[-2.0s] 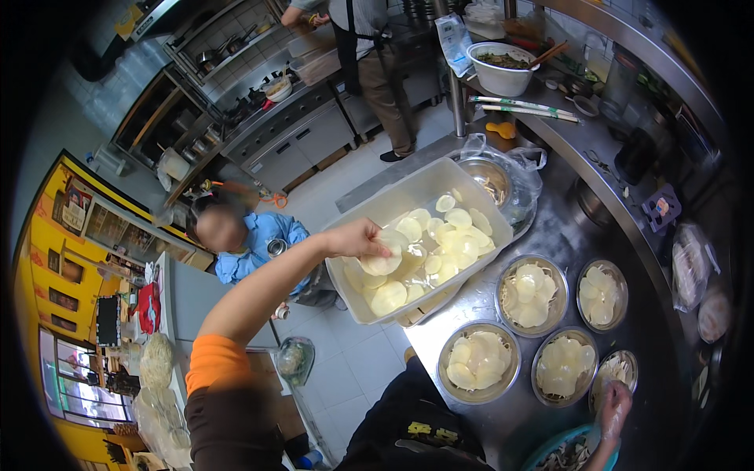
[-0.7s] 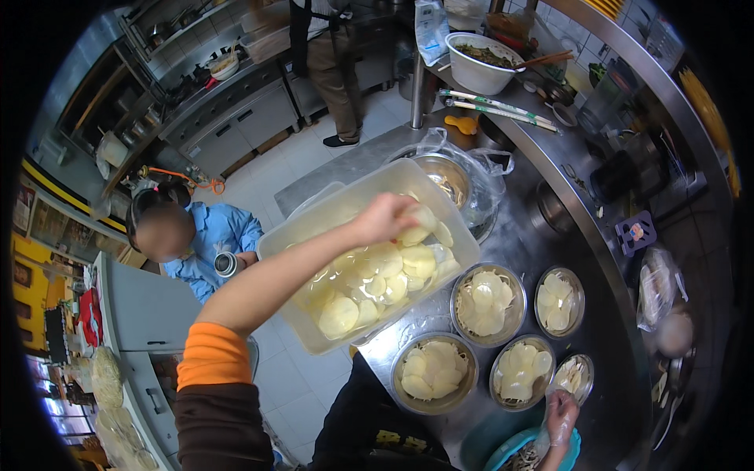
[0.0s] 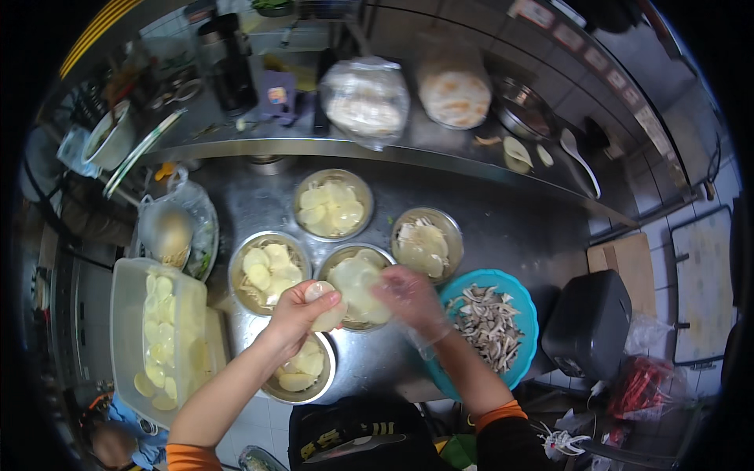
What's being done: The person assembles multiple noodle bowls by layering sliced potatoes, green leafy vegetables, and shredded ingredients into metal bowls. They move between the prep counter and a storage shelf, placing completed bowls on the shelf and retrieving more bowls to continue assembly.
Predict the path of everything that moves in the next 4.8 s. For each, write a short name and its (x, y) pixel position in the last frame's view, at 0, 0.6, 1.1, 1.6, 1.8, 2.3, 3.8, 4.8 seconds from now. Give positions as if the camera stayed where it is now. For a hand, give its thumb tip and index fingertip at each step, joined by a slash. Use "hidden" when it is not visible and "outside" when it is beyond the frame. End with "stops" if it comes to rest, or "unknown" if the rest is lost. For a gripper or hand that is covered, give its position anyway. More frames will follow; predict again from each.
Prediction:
handful of potato slices: (325, 305) (387, 279) (432, 254) (438, 249) (438, 249) (438, 249) hidden hidden
small steel bowl of shredded strips: (172, 237) (172, 237) (172, 237) (172, 237) (172, 237) (172, 237) (170, 217) (592, 190)
left hand: (340, 295)/(339, 292) (370, 288)/(374, 281) (404, 270)/(406, 262) (403, 243)/(402, 230) (348, 268)/(346, 259) (267, 403)/(248, 408) (142, 431)/(141, 424) (104, 377)/(101, 369)
right hand: (373, 283)/(378, 279) (429, 239)/(429, 241) (461, 221)/(461, 226) (469, 234)/(469, 226) (452, 246)/(454, 238) (475, 229)/(469, 220) (213, 202)/(224, 191) (604, 220)/(599, 219)

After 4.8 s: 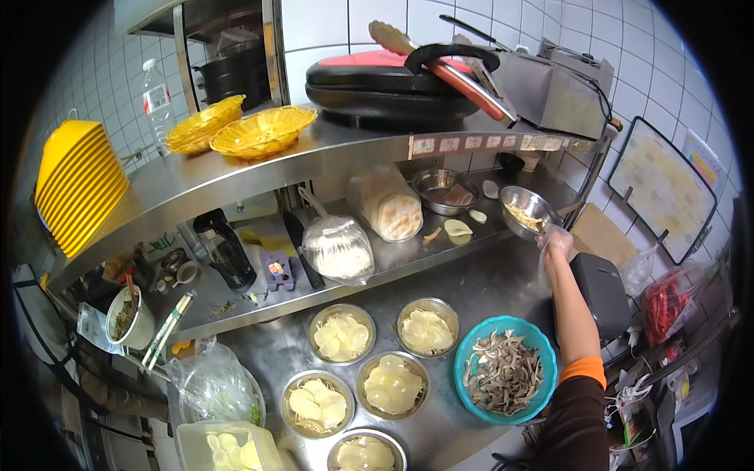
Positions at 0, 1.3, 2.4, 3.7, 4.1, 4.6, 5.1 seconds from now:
clear plastic bag: (212, 379) (195, 391) hidden (112, 438) (127, 393) (135, 320) (135, 247)
perforated steel colander: (224, 406) (224, 406) (224, 406) (224, 406) (240, 406) (200, 437) (127, 343)
right hand: (549, 225)/(546, 226) (260, 363)/(246, 356) unknown

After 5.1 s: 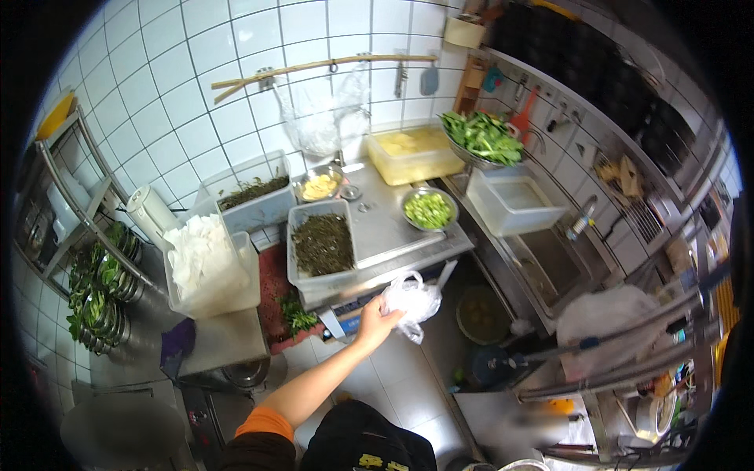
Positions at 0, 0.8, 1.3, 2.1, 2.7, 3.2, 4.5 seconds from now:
clear plastic bag: (410, 301) (309, 80) (327, 126) (385, 86) (452, 50) stops
perforated steel colander: (524, 466) (523, 251) (535, 249) (450, 129) (450, 71) (488, 111) (400, 78)
left hand: (402, 310)/(399, 300) (316, 106)/(307, 90) (326, 133)/(304, 131) (407, 150)/(409, 159) (439, 101)/(435, 98) (456, 121)/(456, 93) (403, 105)/(401, 105)
right hand: (504, 461)/(508, 453) (526, 326)/(525, 324) (532, 315)/(538, 310) (480, 173)/(475, 175) (528, 133)/(534, 134) (526, 142)/(529, 143) (537, 125)/(537, 124)

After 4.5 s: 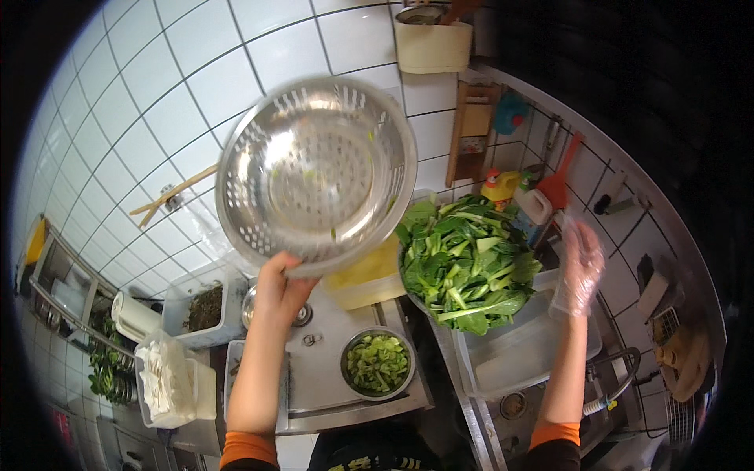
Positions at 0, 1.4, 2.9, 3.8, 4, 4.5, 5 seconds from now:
perforated steel colander: (316, 177) (332, 276) stops
colander heaped with leafy greens: (464, 261) (476, 275) outside hidden hidden hidden hidden
left hand: (296, 259)/(307, 244) (340, 357)/(362, 366) outside unknown
right hand: (572, 230)/(573, 222) (526, 307)/(531, 302) outside unknown

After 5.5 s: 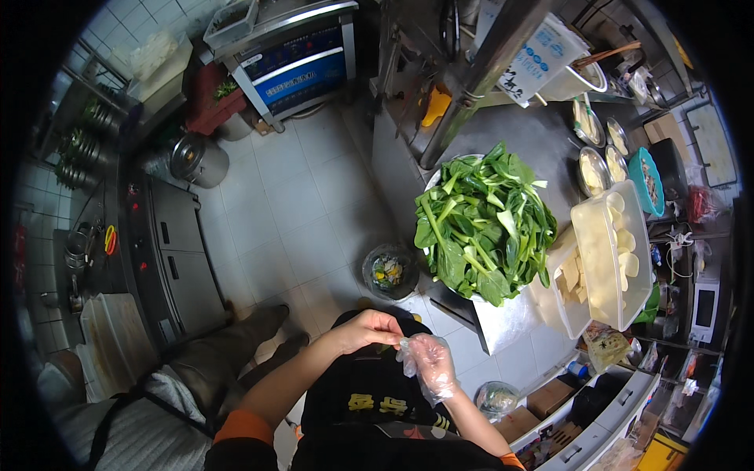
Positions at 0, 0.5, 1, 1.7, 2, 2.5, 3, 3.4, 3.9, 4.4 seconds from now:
colander heaped with leafy greens: (483, 226) (483, 226) (483, 226) (470, 220) (443, 251) (414, 328) (409, 345) (560, 315) (592, 252) (601, 260)
clear plastic tub of potato slices: (613, 253) (613, 253) (613, 253) (613, 253) (613, 253) (620, 240) (566, 180) (540, 167) (565, 170) (565, 170)
small green leaf scrap: (386, 345) (364, 264) hidden hidden hidden hidden hidden hidden hidden hidden
left hand: (393, 337)/(396, 337) (366, 247)/(370, 244) (398, 211)/(397, 200) (398, 244)/(405, 229) (367, 291)/(377, 277) (364, 395)/(363, 373) (388, 443)/(377, 424) (529, 416)/(517, 403) (569, 321)/(563, 311) (584, 309)/(580, 304)
right hand: (415, 342)/(407, 348) (414, 305)/(419, 309) (467, 389)/(459, 392) (480, 411)/(469, 411) (603, 350)/(590, 351) (629, 272)/(625, 269) (585, 168)/(576, 169) (539, 149)/(537, 152) (632, 186)/(623, 185) (621, 259)/(623, 233)

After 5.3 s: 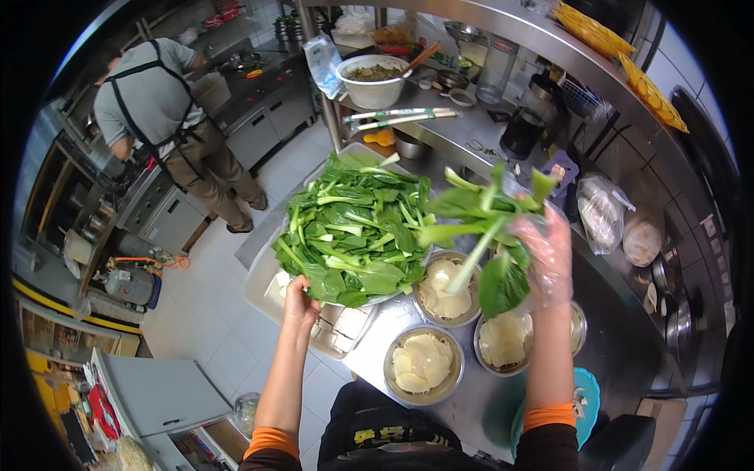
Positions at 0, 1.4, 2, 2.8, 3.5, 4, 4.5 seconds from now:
colander heaped with leafy greens: (353, 231) (367, 219) stops
metal bowl of noodles and potato slices: (448, 290) (448, 290) (448, 290) (448, 290) (448, 290) (444, 285) (482, 286)
handful of leafy greens: (492, 230) (427, 363) stops
small bunch of leafy greens: hidden hidden (401, 238) (458, 357) (444, 364) stops
left hand: (309, 282)/(314, 274) (391, 390)/(393, 374) (386, 398)/(389, 392) (397, 389)/(396, 379) (430, 396)/(440, 370) (416, 387)/(400, 355) (443, 400)/(447, 390)
right hand: (510, 221)/(512, 197) (466, 366)/(470, 350) (404, 239)/(413, 210) (460, 367)/(460, 360) (498, 341)/(499, 336) (481, 277)/(482, 269) (523, 285)/(524, 277)

